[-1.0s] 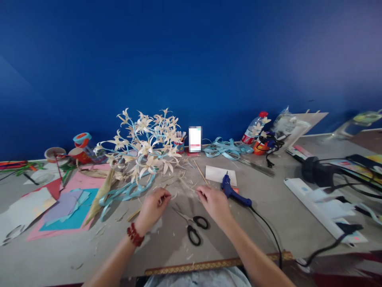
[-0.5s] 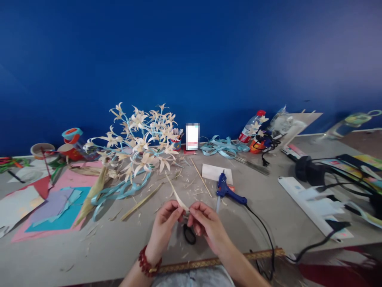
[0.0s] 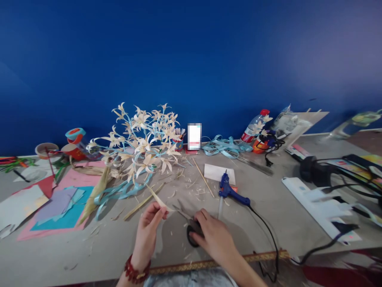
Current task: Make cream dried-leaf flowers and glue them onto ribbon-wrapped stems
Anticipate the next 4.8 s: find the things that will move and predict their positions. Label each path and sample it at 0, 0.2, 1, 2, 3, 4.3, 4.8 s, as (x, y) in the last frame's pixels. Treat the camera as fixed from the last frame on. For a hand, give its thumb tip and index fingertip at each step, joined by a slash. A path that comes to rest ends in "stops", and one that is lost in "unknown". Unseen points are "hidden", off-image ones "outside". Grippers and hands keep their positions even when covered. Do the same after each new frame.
black-handled scissors: (191, 224) (193, 224) (206, 225) (194, 230) (197, 233) stops
cream dried leaf strip: (160, 201) (161, 201) (160, 198) (172, 198) (173, 199) (177, 201) (178, 202)
left hand: (165, 207)/(164, 210) (164, 207)/(164, 209) (164, 204)/(164, 207) (180, 207)/(181, 216) (182, 212)/(182, 220) (185, 219)/(184, 228) (186, 220)/(184, 230)
right hand: (197, 232)/(196, 222) (202, 233)/(200, 225) (206, 234)/(206, 233) (196, 246)/(199, 239) (194, 247)/(205, 241) (198, 249)/(208, 241) (198, 246)/(210, 240)

